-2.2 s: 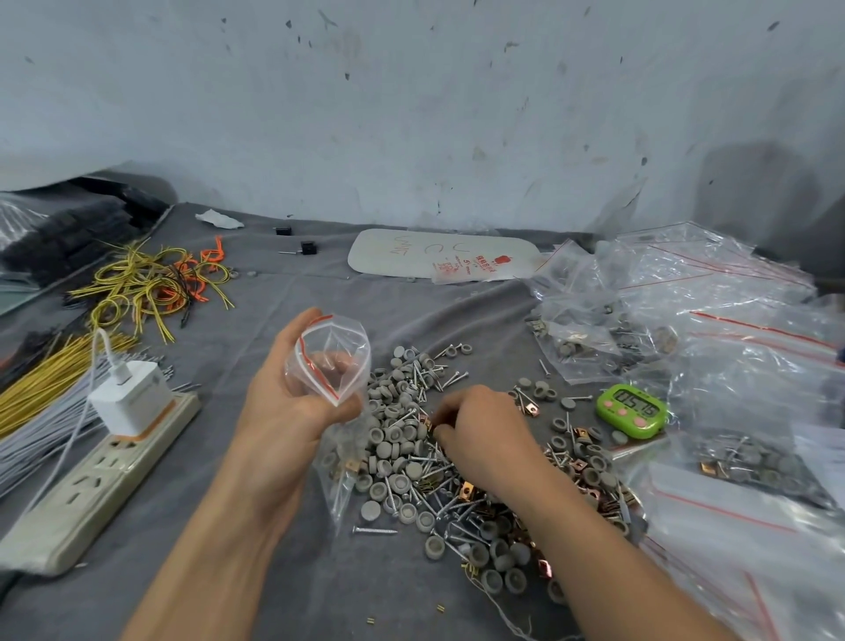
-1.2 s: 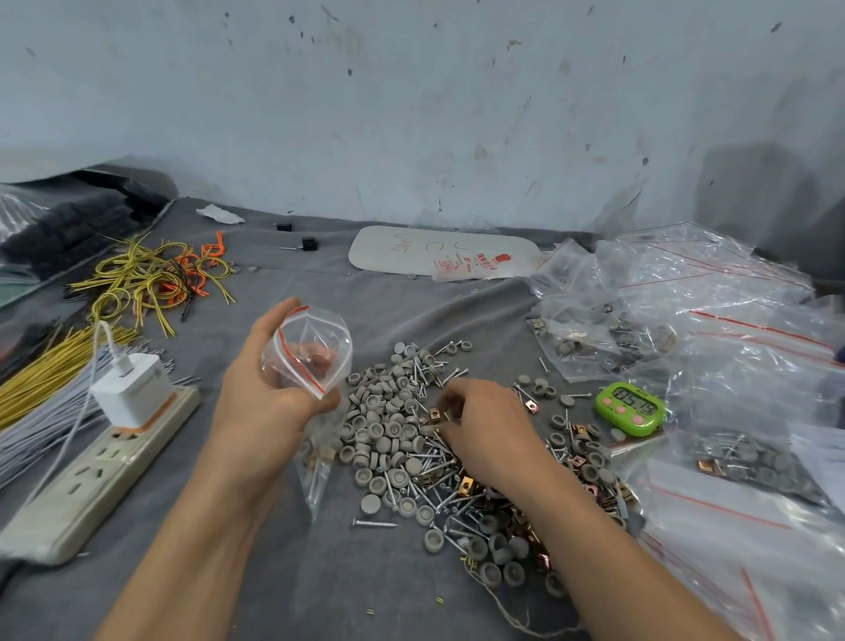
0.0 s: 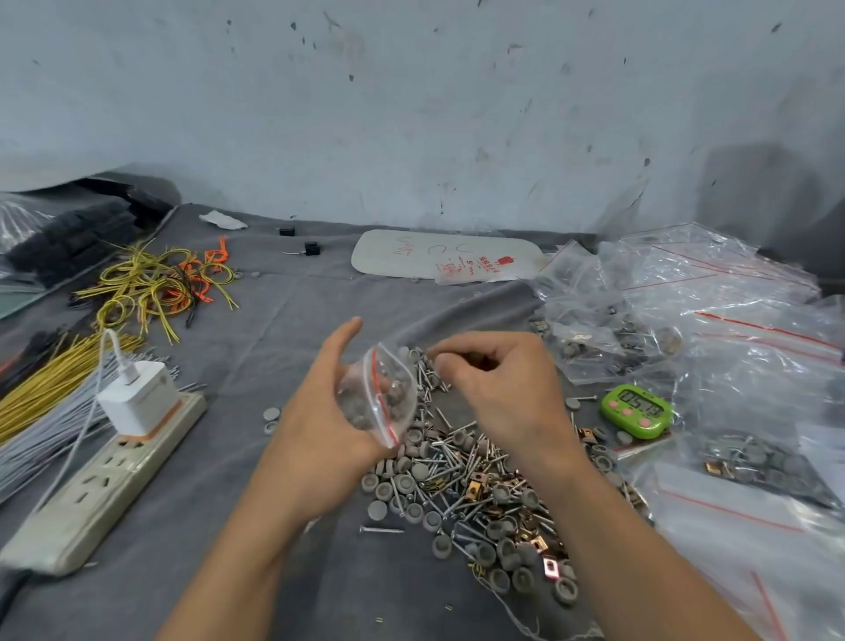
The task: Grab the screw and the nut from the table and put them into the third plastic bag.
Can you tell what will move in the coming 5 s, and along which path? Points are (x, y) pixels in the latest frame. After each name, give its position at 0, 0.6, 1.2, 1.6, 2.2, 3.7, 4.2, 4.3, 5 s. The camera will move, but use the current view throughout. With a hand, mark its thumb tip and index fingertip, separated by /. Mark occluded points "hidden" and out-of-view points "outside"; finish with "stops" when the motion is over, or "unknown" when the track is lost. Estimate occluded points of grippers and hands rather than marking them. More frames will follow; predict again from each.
clear zip bag with red strip: (367, 403) (374, 410) (378, 415) (397, 410) (332, 399) (361, 403) stops
small brass clip nut: hidden hidden hidden hidden hidden (460, 445) (463, 437) (477, 442) (477, 427)
left hand: (418, 442)/(372, 322) (416, 436)/(372, 324) (408, 441)/(377, 329) (418, 445)/(378, 326) (379, 419)/(313, 316) (385, 438)/(344, 327) (383, 442)/(352, 329) stops
right hand: (434, 362)/(422, 352) (446, 426)/(428, 426) (427, 438)/(431, 439) (418, 382)/(410, 374) (425, 418)/(421, 418) (470, 436)/(463, 442) (474, 436)/(469, 443) (474, 441)/(473, 448) (479, 430)/(466, 425)

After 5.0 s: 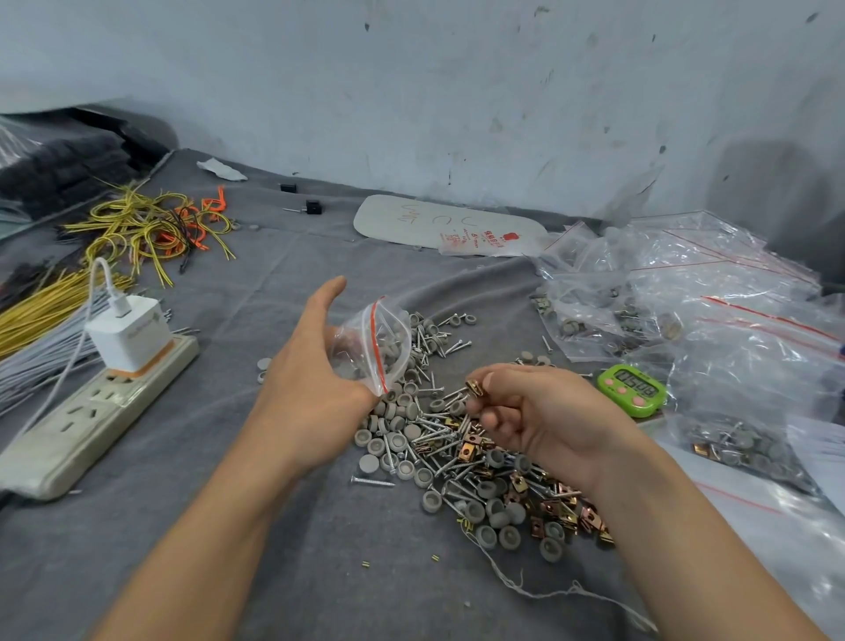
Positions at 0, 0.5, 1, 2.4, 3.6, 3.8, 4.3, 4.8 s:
clear zip bag with red strip: (363, 354) (361, 355) (375, 358) (375, 389) (413, 366) (393, 359) (369, 367) (435, 391)
small brass clip nut: (475, 389) (473, 404) (468, 418) (483, 414) hidden hidden hidden hidden
left hand: (375, 397)/(350, 277) (374, 396)/(348, 278) (389, 392)/(364, 277) (496, 420)/(493, 382) (445, 431)/(411, 302) (410, 382)/(394, 319) (335, 292)/(371, 302) (377, 312)/(388, 321)
right hand: (477, 392)/(464, 386) (468, 430)/(467, 413) (471, 423)/(468, 420) (482, 409)/(502, 423) (427, 336)/(424, 340) (419, 327)/(396, 322) (440, 329)/(431, 325) (486, 322)/(476, 344)

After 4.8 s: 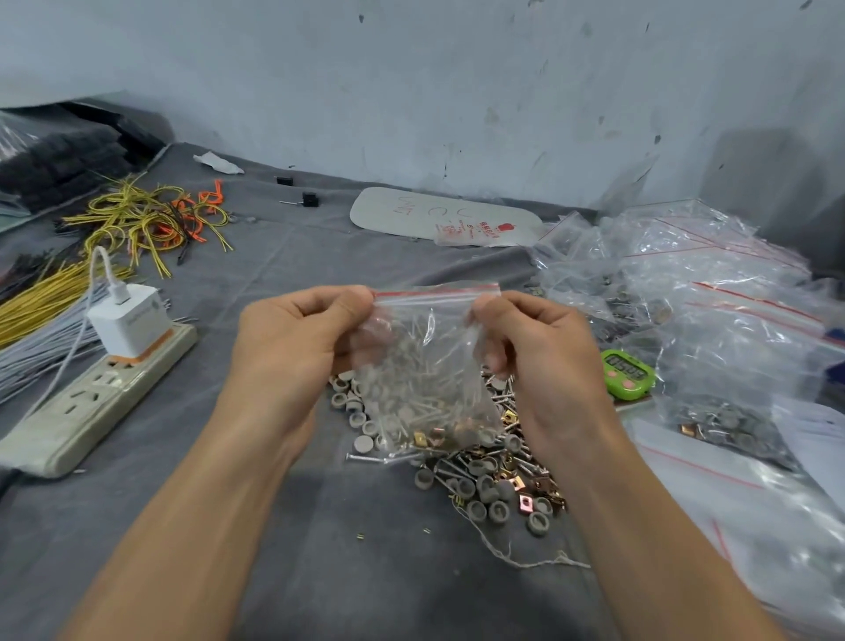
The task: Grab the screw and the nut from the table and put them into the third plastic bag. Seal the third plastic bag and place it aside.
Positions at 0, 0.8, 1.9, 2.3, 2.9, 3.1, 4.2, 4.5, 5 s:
clear zip bag with red strip: (425, 370) (429, 383) (463, 403) (462, 403) (461, 397) (462, 398) (509, 403) (691, 451) (743, 450)
left hand: (369, 296)/(379, 305) (394, 320)/(391, 297) (477, 340)/(463, 308) (472, 340)/(450, 305) (438, 325)/(433, 300) (422, 323)/(420, 296) (502, 300)/(501, 289) (580, 328)/(576, 300) (606, 407)/(624, 410)
right hand: (474, 304)/(464, 325) (467, 321)/(461, 328) (473, 339)/(475, 341) (475, 343)/(483, 349) (510, 330)/(496, 341) (536, 328)/(520, 351) (524, 362)/(511, 361) (690, 372)/(681, 393) (792, 429)/(759, 414)

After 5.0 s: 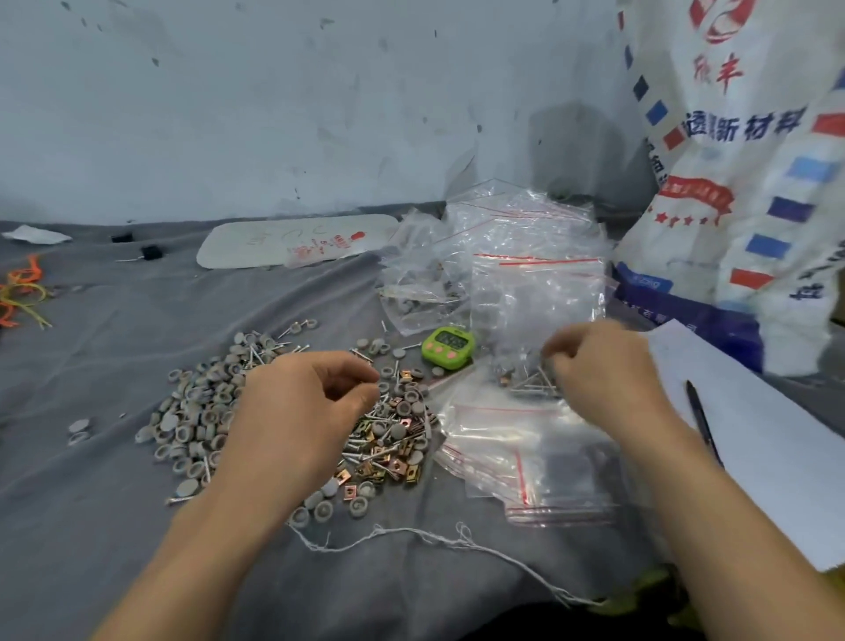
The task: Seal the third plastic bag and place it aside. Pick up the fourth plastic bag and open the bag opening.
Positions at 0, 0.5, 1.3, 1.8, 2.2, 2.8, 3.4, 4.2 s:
clear zip bag with red strip: (528, 449) (522, 449) (340, 397) (263, 396) (166, 450) (211, 502) (178, 527) (183, 474)
left hand: (381, 387)/(385, 386) (380, 408)/(381, 413) (334, 365)/(349, 367) (232, 384)/(251, 355) (236, 381)/(212, 376) (253, 490)/(255, 452) (244, 468)/(256, 430) (200, 433)/(188, 398)
right hand: (561, 358)/(539, 352) (508, 480)/(488, 439) (403, 331)/(374, 343) (359, 338)/(339, 350) (219, 390)/(228, 418) (273, 427)/(272, 460) (242, 423)/(235, 466) (260, 403)/(265, 435)

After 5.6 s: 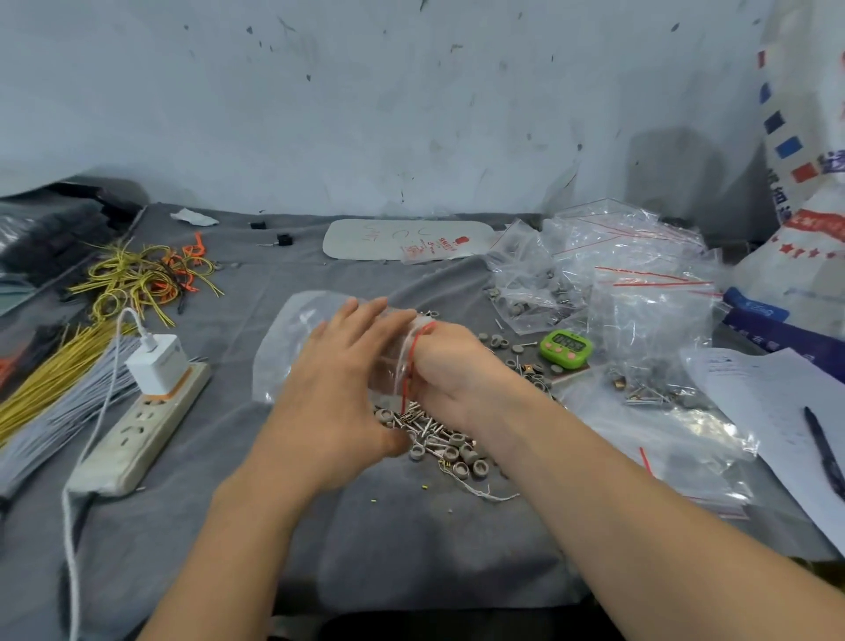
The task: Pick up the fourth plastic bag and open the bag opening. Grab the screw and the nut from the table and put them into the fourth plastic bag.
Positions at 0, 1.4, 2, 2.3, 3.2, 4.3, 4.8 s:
clear zip bag with red strip: (330, 346) (308, 336) (317, 403) (322, 405) (358, 357) (355, 366) (343, 352)
left hand: (411, 444)/(415, 313) (315, 374)/(300, 321) (347, 421)/(354, 341) (378, 443)/(378, 361) (388, 390)/(378, 337) (377, 378)/(368, 325) (372, 366)/(344, 314)
right hand: (374, 331)/(347, 313) (406, 402)/(382, 396) (413, 387)/(402, 390) (402, 386)/(395, 389) (412, 352)/(380, 347) (374, 360)/(371, 346) (401, 377)/(389, 373)

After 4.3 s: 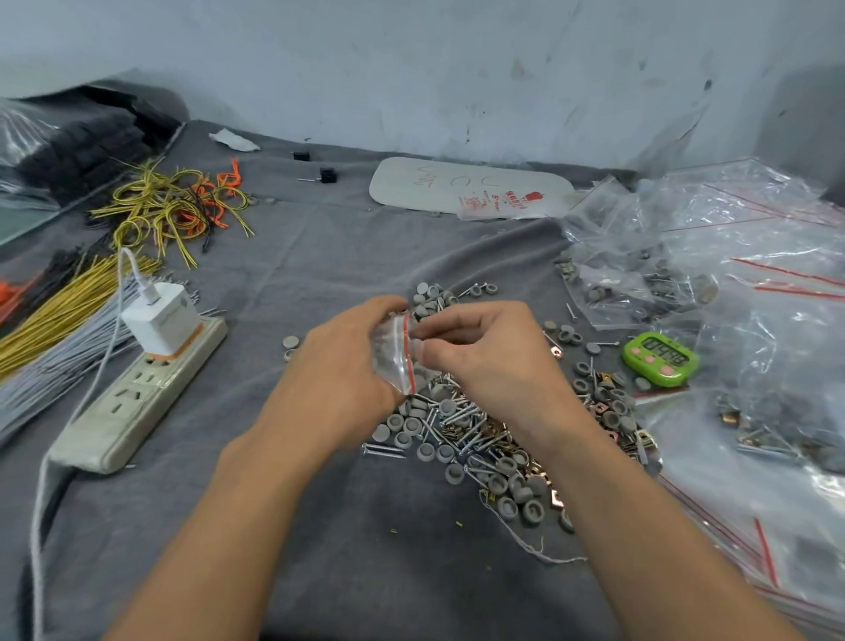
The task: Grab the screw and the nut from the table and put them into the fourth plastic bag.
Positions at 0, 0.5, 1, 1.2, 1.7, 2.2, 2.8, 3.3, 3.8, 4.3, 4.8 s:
clear zip bag with red strip: (389, 354) (376, 335) (384, 333) (398, 349) (395, 335) (401, 346) (381, 328) (359, 326) (345, 329) (389, 337) (329, 289)
left hand: (416, 374)/(411, 303) (410, 358)/(383, 285) (415, 360)/(388, 285) (424, 382)/(413, 301) (416, 363)/(395, 286) (418, 373)/(403, 293) (413, 342)/(389, 274) (379, 327)/(348, 244) (356, 295)/(345, 258) (409, 367)/(392, 268) (351, 323)/(295, 227)
right hand: (414, 352)/(412, 333) (445, 372)/(430, 364) (435, 337)/(433, 333) (410, 338)/(406, 326) (436, 378)/(453, 377) (442, 331)/(443, 325) (453, 339)/(434, 342) (430, 406)/(406, 409) (442, 331)/(438, 318) (441, 325)/(414, 303) (432, 409)/(404, 403)

